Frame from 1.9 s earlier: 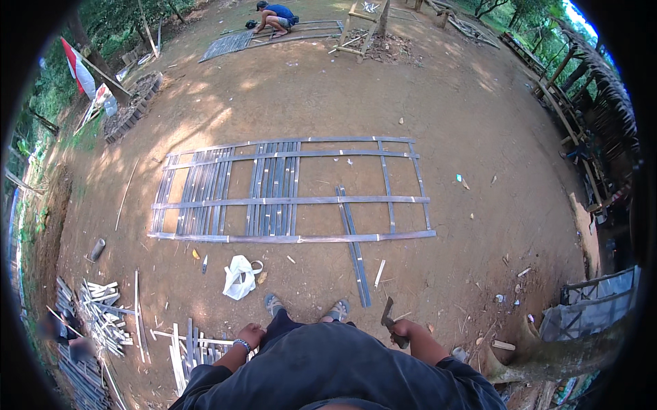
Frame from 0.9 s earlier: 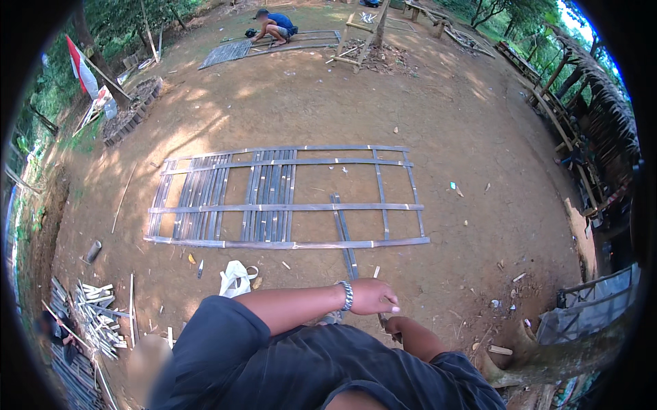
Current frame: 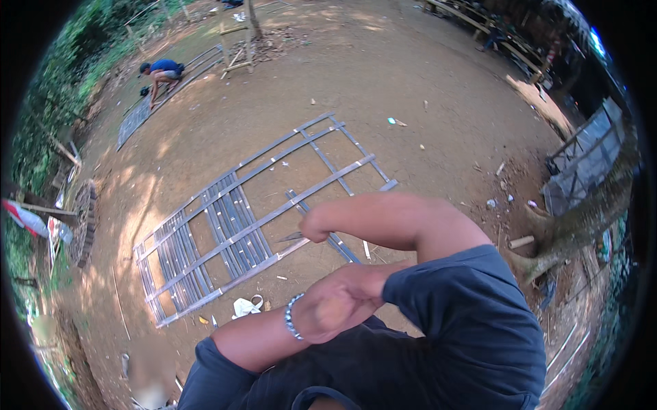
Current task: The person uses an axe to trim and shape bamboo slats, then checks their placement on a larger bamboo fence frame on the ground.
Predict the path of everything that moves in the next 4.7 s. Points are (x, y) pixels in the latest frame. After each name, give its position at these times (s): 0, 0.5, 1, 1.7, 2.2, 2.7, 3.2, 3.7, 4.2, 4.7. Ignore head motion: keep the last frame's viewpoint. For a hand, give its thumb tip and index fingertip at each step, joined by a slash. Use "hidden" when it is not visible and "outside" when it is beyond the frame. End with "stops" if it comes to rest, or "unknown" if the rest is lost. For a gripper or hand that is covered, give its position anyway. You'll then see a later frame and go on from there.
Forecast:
small axe: (294, 237) (178, 232) (206, 220) (444, 295) (380, 269) (368, 271) (344, 271) (351, 266) (363, 249) (340, 238)
left hand: (352, 288)/(418, 296) (287, 313)/(371, 320) (370, 327)/(436, 346) (287, 363)/(284, 370) (299, 345)/(303, 354) (306, 360)/(314, 369) (295, 355)/(304, 362) (295, 350)/(302, 357) (287, 344)/(290, 344) (281, 332)/(284, 333)
right hand: (323, 236)/(325, 236) (237, 211)/(242, 212) (238, 194)/(246, 194) (451, 307)/(453, 305) (391, 277)/(393, 279) (380, 277)/(389, 278) (358, 276)/(369, 273) (367, 270)/(379, 264) (395, 260)/(402, 250) (373, 242)/(380, 232)

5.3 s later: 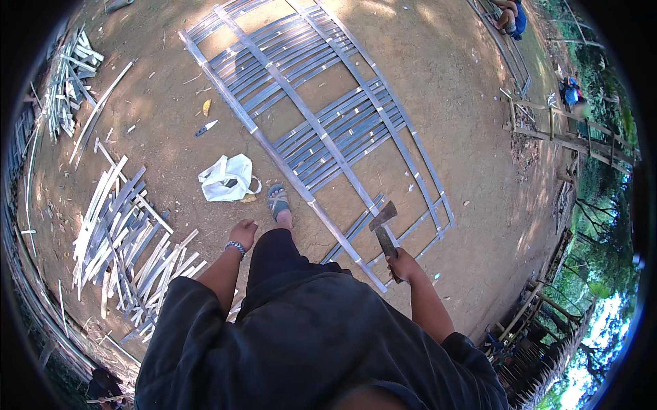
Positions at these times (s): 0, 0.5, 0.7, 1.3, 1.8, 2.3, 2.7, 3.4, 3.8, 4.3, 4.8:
small axe: (385, 235) (426, 238) (431, 212) (458, 126) (434, 158) (415, 170) (421, 163) (431, 181) (435, 179) (433, 175) (438, 170)
left hand: (256, 223)/(253, 224) (250, 221)/(246, 224) (254, 226)/(249, 226) (346, 209)/(334, 212) (352, 237)/(343, 240) (316, 239)/(312, 240) (322, 252)/(323, 256) (321, 238)/(316, 239) (321, 242)/(316, 244) (324, 240)/(318, 242) (314, 240)/(309, 243)
right hand: (387, 258)/(390, 258) (432, 255)/(434, 258) (447, 238)/(451, 242) (455, 141)/(456, 144) (443, 172)/(444, 171) (427, 185)/(427, 183) (433, 178)/(434, 176) (442, 194)/(443, 192) (445, 193)/(447, 190) (446, 190)/(445, 186) (446, 183)/(448, 184)

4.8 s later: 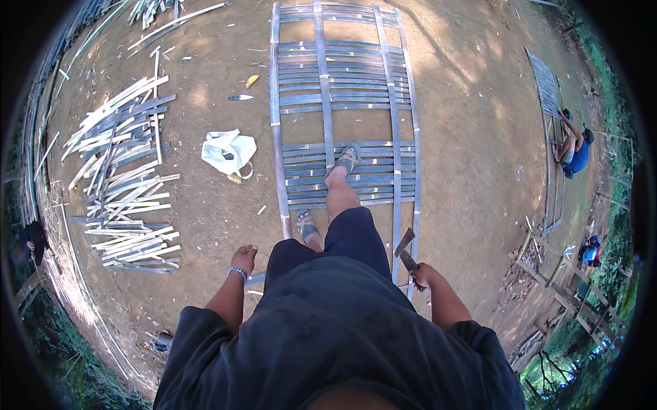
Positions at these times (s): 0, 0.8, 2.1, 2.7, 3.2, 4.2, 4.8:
small axe: (408, 256) (422, 137) (370, 135) (358, 124) stops
white cloth tote bag: (228, 153) (228, 153) (228, 153) (228, 167) (222, 131) (235, 118) (235, 118)
left hand: (256, 247)/(252, 248) (298, 149)/(293, 150) (251, 117)/(247, 113) (218, 168)/(211, 169) (208, 133)/(204, 127) (274, 112)/(263, 114) (267, 112)/(259, 113)
right hand: (410, 273)/(413, 276) (424, 162)/(426, 164) (370, 156)/(380, 157) (357, 100)/(360, 95) (340, 99)/(342, 95) (337, 100)/(340, 98) (336, 101)/(338, 99)

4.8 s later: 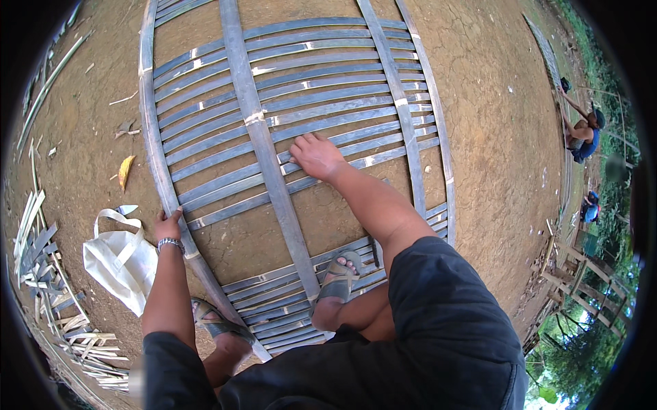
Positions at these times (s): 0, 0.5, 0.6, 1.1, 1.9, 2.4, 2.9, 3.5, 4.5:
left hand: (177, 208)/(167, 208) (188, 207)/(171, 202) (187, 208)/(170, 201) (189, 206)/(167, 200) (188, 214)/(171, 208) (189, 227)/(171, 224) (190, 228)/(177, 226) (190, 229)/(178, 224) (183, 225)/(172, 219)
right hand: (294, 160)/(297, 152) (300, 155)/(304, 147) (297, 155)/(300, 146) (299, 151)/(301, 136) (245, 188)/(243, 176) (242, 207)/(238, 192) (241, 212)/(242, 203) (241, 209)/(240, 200) (269, 268)/(253, 258)

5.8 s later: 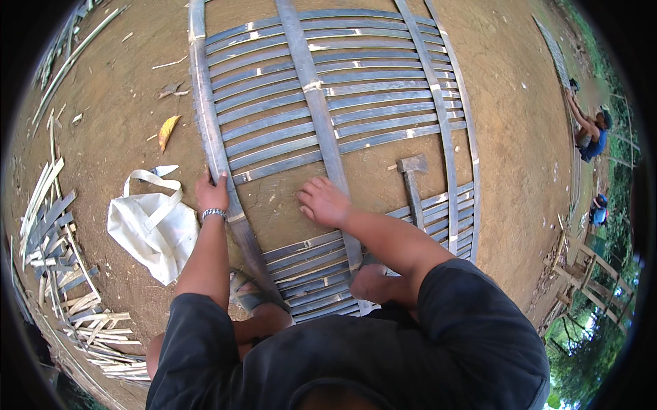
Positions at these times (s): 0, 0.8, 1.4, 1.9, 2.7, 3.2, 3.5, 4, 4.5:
left hand: (223, 174)/(208, 170) (227, 175)/(206, 166) (229, 175)/(210, 173) (227, 174)/(210, 169) (226, 186)/(215, 186) (223, 185)/(212, 182) (225, 184)/(213, 181) (222, 184)/(206, 169) (225, 184)/(209, 172)
right hand: (304, 208)/(300, 197) (293, 135)/(291, 128) (291, 150)/(287, 140) (289, 151)/(287, 142) (283, 172)/(281, 163) (281, 170)/(278, 160) (283, 170)/(278, 158) (277, 176)/(267, 152) (278, 176)/(266, 153)

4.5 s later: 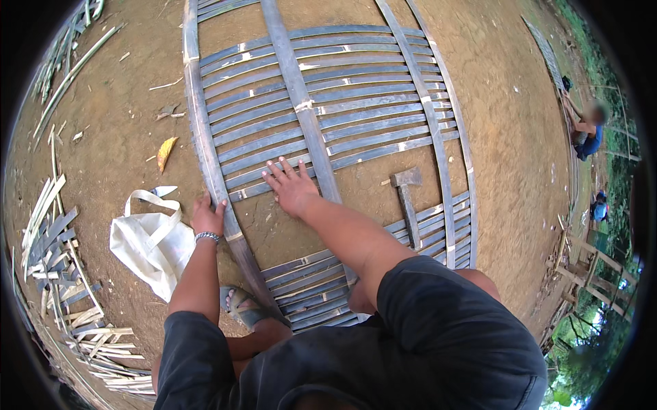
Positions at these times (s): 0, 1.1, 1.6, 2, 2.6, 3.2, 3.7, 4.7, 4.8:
small axe: (407, 198) (407, 198) (407, 197) (408, 197) (408, 197) (409, 192) (372, 182) (219, 148) (234, 154)
white cloth tote bag: (152, 250) (146, 251) (149, 244) (160, 236) (153, 241) stops
left hand: (225, 203)/(209, 190) (186, 253)/(180, 227) (145, 224)/(148, 219) (153, 224)/(154, 220) (146, 243)/(142, 237) (202, 162)/(201, 168) (213, 164)/(211, 167) (218, 162)/(215, 160) (217, 162)/(214, 161)
right hand: (276, 196)/(265, 173) (187, 236)/(187, 215) (173, 211)/(178, 196) (181, 222)/(190, 203) (411, 210)/(428, 203) (413, 212)/(424, 208) (377, 192)/(378, 194) (252, 180)/(258, 160) (251, 192)/(256, 181)

